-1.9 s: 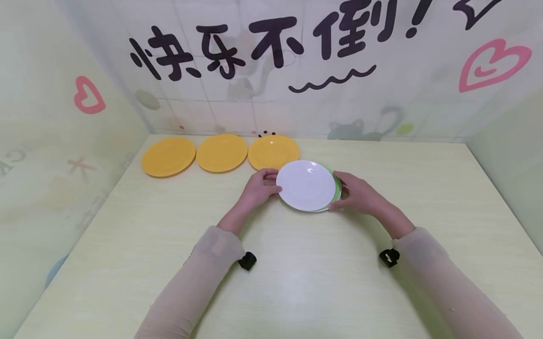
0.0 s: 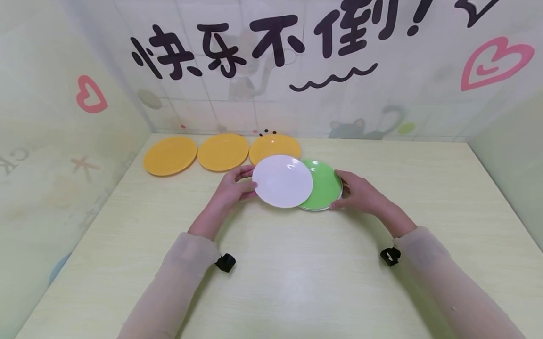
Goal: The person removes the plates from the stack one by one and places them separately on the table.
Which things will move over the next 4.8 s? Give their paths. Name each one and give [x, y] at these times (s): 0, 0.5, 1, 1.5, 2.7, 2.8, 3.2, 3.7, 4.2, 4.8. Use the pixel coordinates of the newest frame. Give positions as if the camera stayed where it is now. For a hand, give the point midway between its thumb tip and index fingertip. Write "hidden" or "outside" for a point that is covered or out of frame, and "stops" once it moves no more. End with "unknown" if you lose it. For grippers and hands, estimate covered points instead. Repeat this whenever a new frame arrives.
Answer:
white plate: [283, 182] [277, 182] [271, 181] [264, 180] [251, 180] [251, 180] [248, 181] [248, 183] [245, 186] [242, 191]
left hand: [249, 175] [242, 176] [237, 176] [230, 176] [217, 177] [217, 177] [216, 178] [214, 180] [213, 183] [210, 186]

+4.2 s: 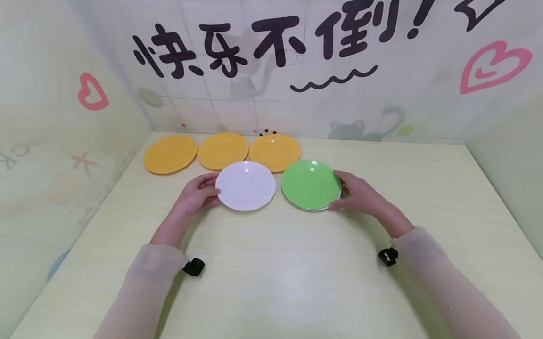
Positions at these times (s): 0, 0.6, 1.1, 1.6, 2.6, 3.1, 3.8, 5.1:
left hand: [213, 182] [210, 185] [209, 185] [203, 181] [219, 175] [235, 174] [256, 177] [273, 180]

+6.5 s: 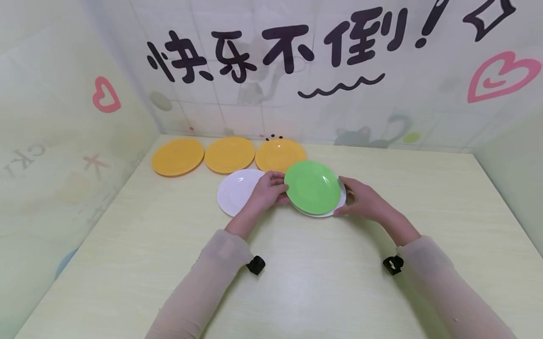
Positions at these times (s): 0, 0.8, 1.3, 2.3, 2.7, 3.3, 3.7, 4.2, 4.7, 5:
green plate: [312, 187] [309, 184] [305, 182] [297, 179] [291, 180] [277, 179] [262, 178] [245, 178] [234, 180] [226, 180]
left hand: [280, 181] [275, 178] [271, 177] [261, 177] [256, 177] [242, 178] [227, 179] [209, 181] [198, 183] [192, 185]

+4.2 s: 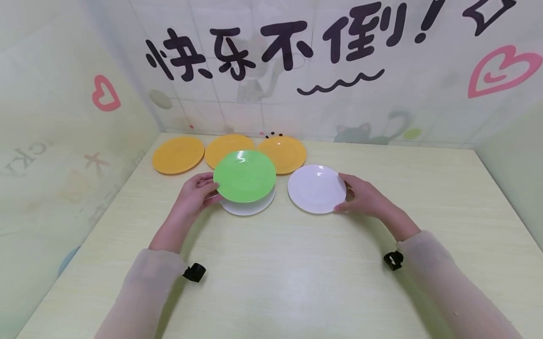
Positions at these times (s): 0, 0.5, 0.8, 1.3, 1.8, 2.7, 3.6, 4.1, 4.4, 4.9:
green plate: [244, 176] [233, 177] [226, 178] [213, 178] [203, 178] [187, 180] [188, 185] stops
left hand: [209, 179] [198, 181] [192, 183] [180, 184] [171, 187] [156, 189] [157, 193] stops

